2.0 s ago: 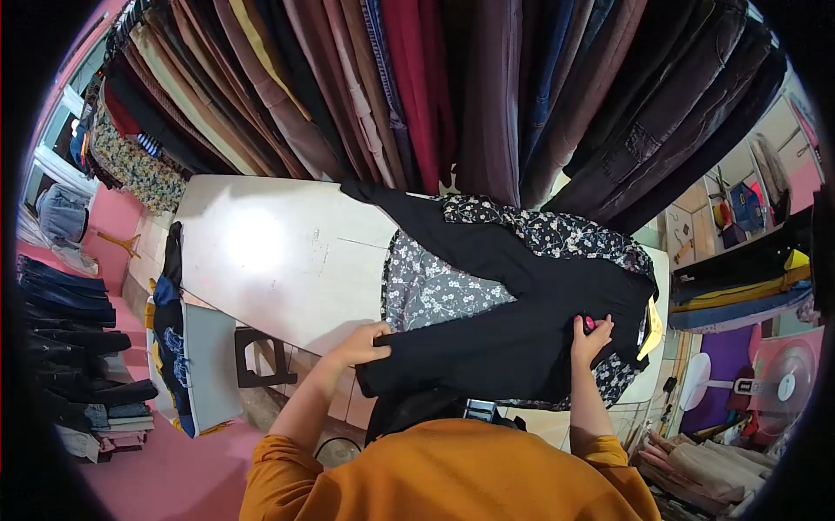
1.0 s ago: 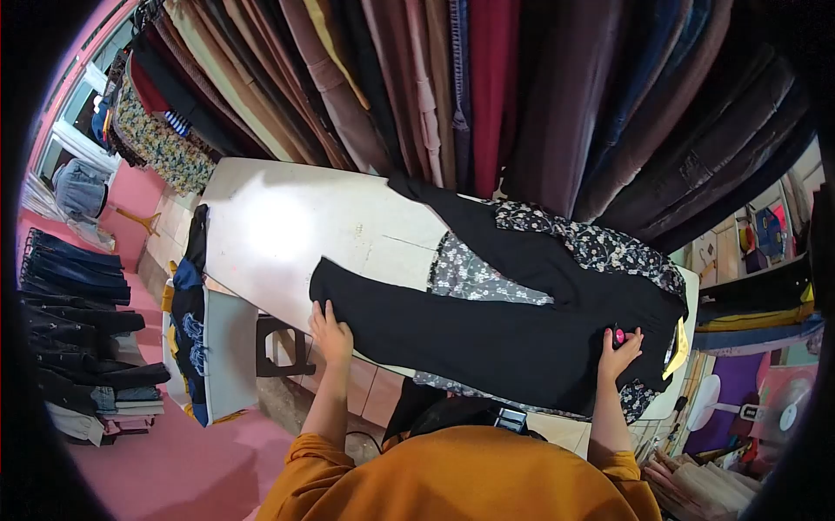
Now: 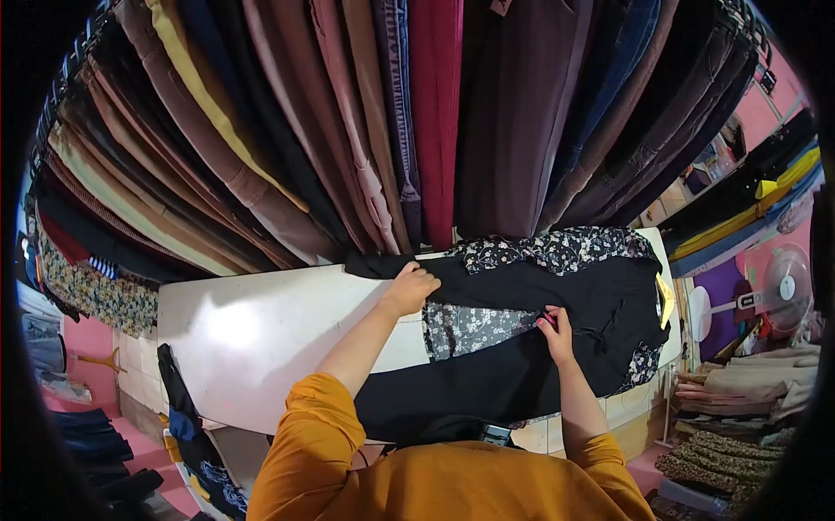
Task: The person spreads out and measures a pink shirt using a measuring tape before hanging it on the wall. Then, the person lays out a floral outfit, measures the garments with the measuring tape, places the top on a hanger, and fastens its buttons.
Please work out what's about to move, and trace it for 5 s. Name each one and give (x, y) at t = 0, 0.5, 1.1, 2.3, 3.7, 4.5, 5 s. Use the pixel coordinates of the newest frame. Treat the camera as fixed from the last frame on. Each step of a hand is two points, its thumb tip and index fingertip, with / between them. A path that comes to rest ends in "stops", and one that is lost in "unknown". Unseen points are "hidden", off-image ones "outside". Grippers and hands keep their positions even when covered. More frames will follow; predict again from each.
black jumpsuit: (541, 332) (528, 331) (527, 335) (526, 350) (544, 336) stops
pink and black tape measure: (547, 318) (546, 317) (547, 318) (491, 393) (504, 407) (672, 329) (675, 330)
left hand: (421, 298)/(433, 287) (315, 335)/(319, 330) (331, 274)/(327, 274) (321, 383)/(305, 381) (397, 429)/(394, 428) (303, 408)/(305, 414) (305, 411)/(308, 418)
right hand: (540, 322)/(549, 317) (540, 321)/(550, 316) (540, 320)/(550, 318) (482, 400)/(491, 390) (497, 420)/(502, 398) (659, 326)/(672, 318) (663, 329)/(671, 328)

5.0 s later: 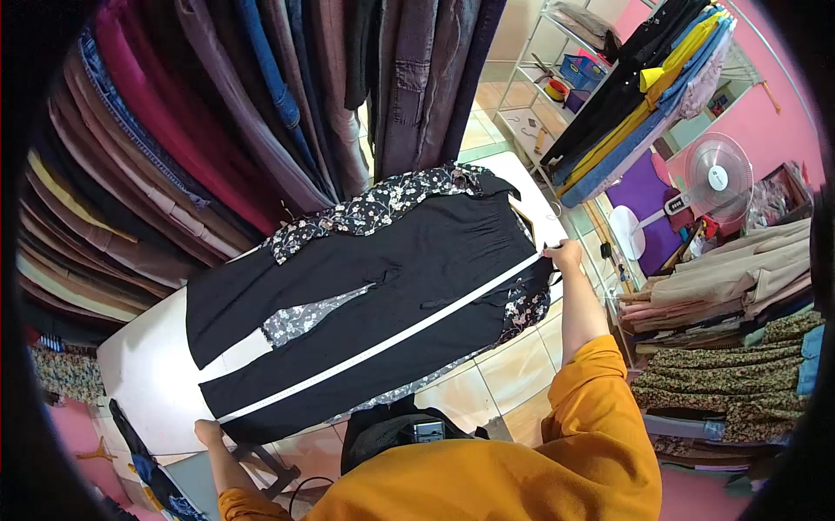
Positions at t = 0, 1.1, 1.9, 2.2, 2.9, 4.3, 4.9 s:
black jumpsuit: (385, 293) (385, 293) (385, 293) (385, 293) (385, 293) (392, 293) (371, 347)
black floral shirt: (372, 211) (372, 211) (372, 211) (372, 211) (372, 211) (372, 209) (311, 286)
wooden hanger: (526, 219) (526, 219) (526, 219) (526, 219) (526, 219) (524, 218) (430, 243)
pink and black tape measure: (551, 251) (526, 199) (509, 194) (509, 195) (388, 272) (560, 245) (560, 248)
left hand: (212, 423)/(215, 429) (169, 344)/(171, 347) (182, 324)/(181, 327) (181, 324)/(181, 327) (324, 282)/(325, 279) (344, 315)/(336, 305) (330, 441)/(321, 438)
right hand: (545, 255)/(558, 251) (539, 207)/(546, 204) (511, 207)/(528, 200) (512, 207)/(530, 199) (383, 288)/(393, 260) (556, 251)/(572, 237) (463, 288)/(467, 260)

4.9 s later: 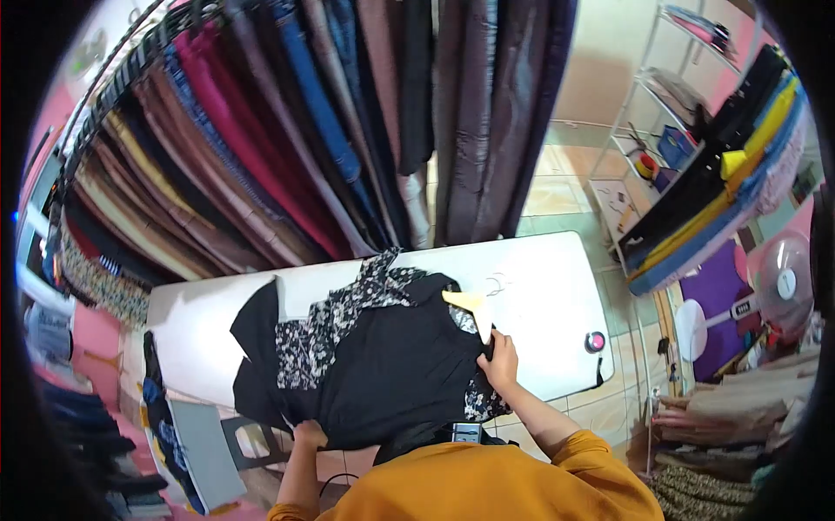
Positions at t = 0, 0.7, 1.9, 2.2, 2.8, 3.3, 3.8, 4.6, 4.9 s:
black jumpsuit: (385, 380) (324, 419) outside outside (240, 511) (263, 508) outside (267, 496) (286, 422)
black floral shirt: (352, 313) (330, 385) (269, 492) (260, 508) (265, 482) (280, 473) (271, 488) (284, 469) (308, 400)
wooden hanger: (472, 306) (326, 336) (240, 450) (227, 477) (220, 440) (248, 435) (227, 456) (237, 422) (264, 310)
left hand: (320, 441)/(315, 435) (267, 367)/(240, 353) (215, 511)/(197, 504) (220, 516)/(201, 509) (215, 495)/(197, 490) (232, 498)/(214, 495) (224, 491)/(207, 486) (222, 466)/(210, 448) (239, 366)/(229, 351)
right hand: (483, 357)/(495, 332) (381, 376)/(367, 354) (333, 507)/(337, 509) outside (259, 493)/(253, 484) (254, 453)/(280, 451) (254, 493)/(257, 489) (312, 477)/(298, 450) (336, 365)/(333, 346)

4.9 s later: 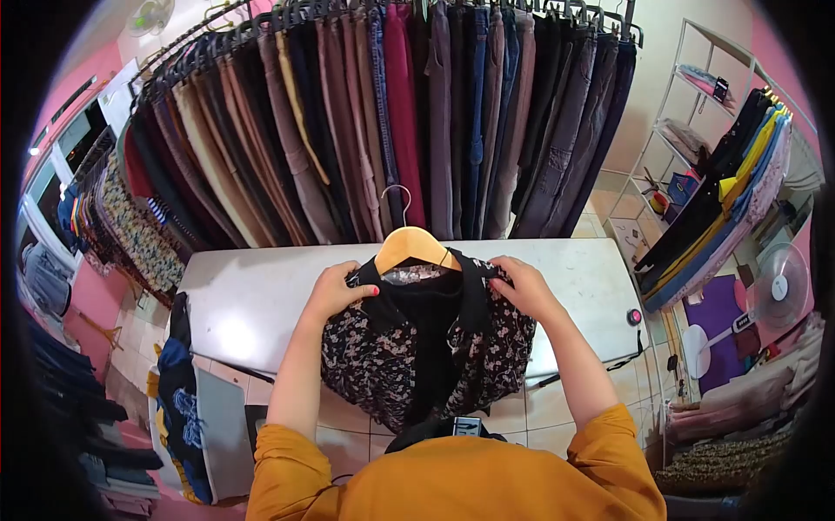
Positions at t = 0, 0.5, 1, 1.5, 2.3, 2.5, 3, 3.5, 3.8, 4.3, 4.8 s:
black jumpsuit: (431, 345) (431, 362) (432, 407) stops
black floral shirt: (417, 349) (418, 320) (415, 305) (415, 313) (421, 317) stops
left hand: (375, 293)/(361, 281) (396, 269)/(381, 263) (406, 282)/(399, 289) (417, 293)/(409, 295) (417, 299)/(415, 300) (418, 299)/(417, 298) (418, 296)/(419, 297) (419, 297)/(419, 298) (417, 296)/(420, 297) (424, 321)/(415, 318) (416, 319)/(413, 319)
right hand: (495, 281)/(494, 265) (466, 263)/(466, 253) (442, 288)/(442, 283) (439, 295)/(441, 291) (424, 292)/(424, 290) (424, 291)/(423, 289) (423, 289)/(425, 291) (424, 289)/(425, 291) (425, 290)/(426, 291) (437, 313)/(434, 300) (430, 316)/(432, 312)

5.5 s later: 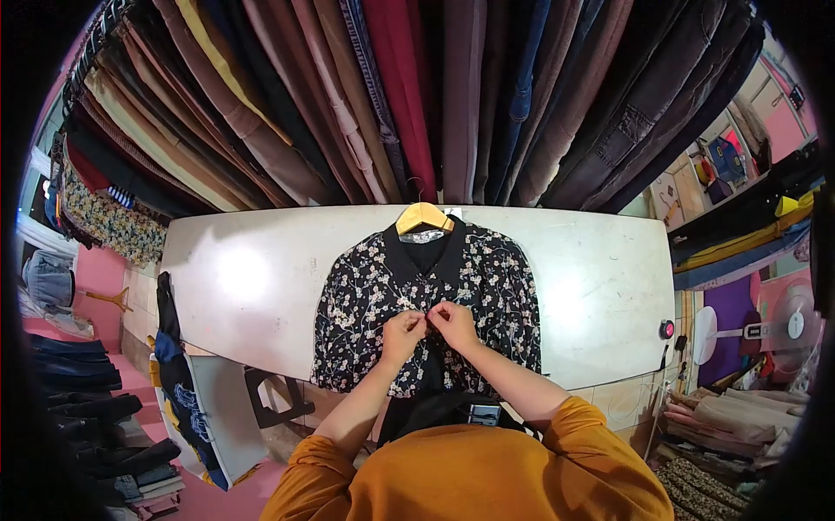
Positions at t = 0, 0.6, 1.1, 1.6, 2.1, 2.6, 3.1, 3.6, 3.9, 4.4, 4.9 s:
black floral shirt: (428, 313) (429, 314) (428, 315) (437, 322) (431, 330) (433, 326) (435, 325) (437, 321) (435, 320) (429, 314) hidden
left hand: (424, 322)/(424, 318) (421, 313)/(425, 315) (444, 356)/(443, 361) (426, 346)/(423, 345) (424, 371)/(411, 359) (414, 362)/(414, 360) (419, 364)/(421, 358) (427, 363)/(426, 362) (420, 358)/(420, 356) (394, 333)/(383, 306) unknown
right hand: (430, 315)/(433, 313) (435, 312)/(437, 311) (495, 368)/(518, 346) (570, 355)/(575, 342) (437, 365)/(436, 359) (431, 361)/(434, 358) (430, 361)/(430, 360) (433, 356)/(437, 358) (439, 351)/(443, 349) (465, 323)/(476, 297) unknown

